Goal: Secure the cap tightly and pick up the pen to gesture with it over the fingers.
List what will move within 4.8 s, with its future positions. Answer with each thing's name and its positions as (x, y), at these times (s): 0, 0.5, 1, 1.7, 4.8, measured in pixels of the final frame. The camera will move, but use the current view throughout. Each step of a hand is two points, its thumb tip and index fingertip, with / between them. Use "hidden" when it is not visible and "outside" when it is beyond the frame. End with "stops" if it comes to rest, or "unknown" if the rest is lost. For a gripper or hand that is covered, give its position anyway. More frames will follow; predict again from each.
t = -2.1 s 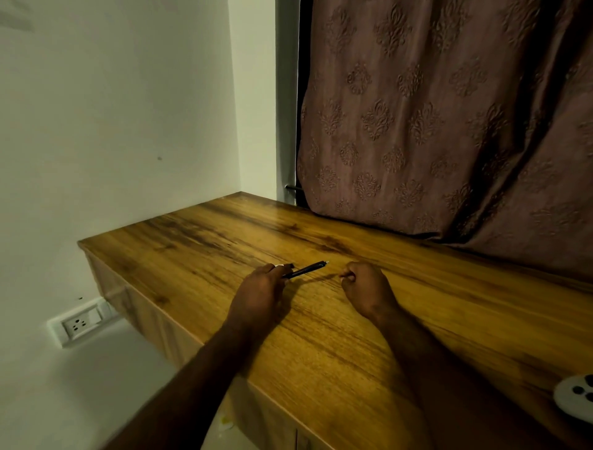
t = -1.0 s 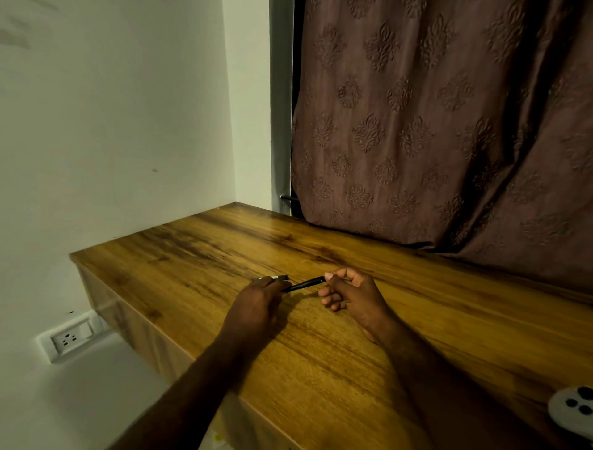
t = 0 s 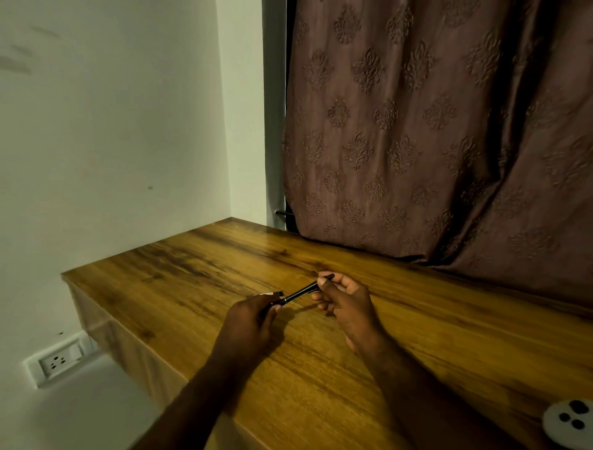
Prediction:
black pen: (300, 292) (295, 265) (312, 262) (321, 266) (325, 250)
left hand: (286, 303)/(289, 296) (288, 301)/(288, 310) (285, 306)/(289, 310) (279, 299)/(289, 308) (308, 313)/(269, 267)
right hand: (319, 282)/(316, 276) (305, 238)/(288, 243) (340, 224)/(317, 249) (355, 233)/(332, 248) (364, 222)/(337, 231)

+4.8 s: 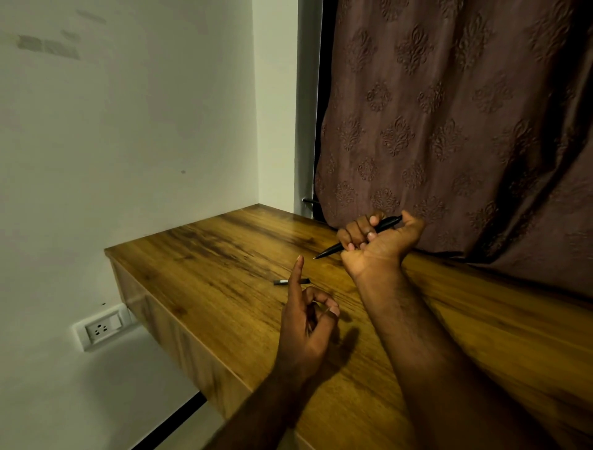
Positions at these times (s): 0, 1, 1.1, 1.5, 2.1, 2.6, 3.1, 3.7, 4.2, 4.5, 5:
black pen: (358, 238) (361, 236) (360, 239) (361, 238) (360, 238) (361, 239) (358, 240) (355, 241) (323, 253) (306, 258) (293, 282)
left hand: (339, 301)/(300, 253) (342, 304)/(303, 253) (342, 305)/(304, 252) (344, 306)/(305, 254) (342, 307)/(304, 254) (345, 308)/(306, 254) (342, 308)/(306, 256) (345, 313)/(309, 257) (299, 281)/(292, 262) (285, 278)/(286, 269) (265, 284)/(264, 289)
right hand: (402, 210)/(373, 219) (410, 213)/(378, 220) (408, 213)/(378, 223) (409, 215)/(377, 221) (407, 215)/(378, 223) (407, 216)/(378, 224) (405, 215)/(376, 225) (403, 215)/(369, 225) (357, 224)/(333, 229) (332, 228)/(315, 238) (314, 282)/(312, 276)

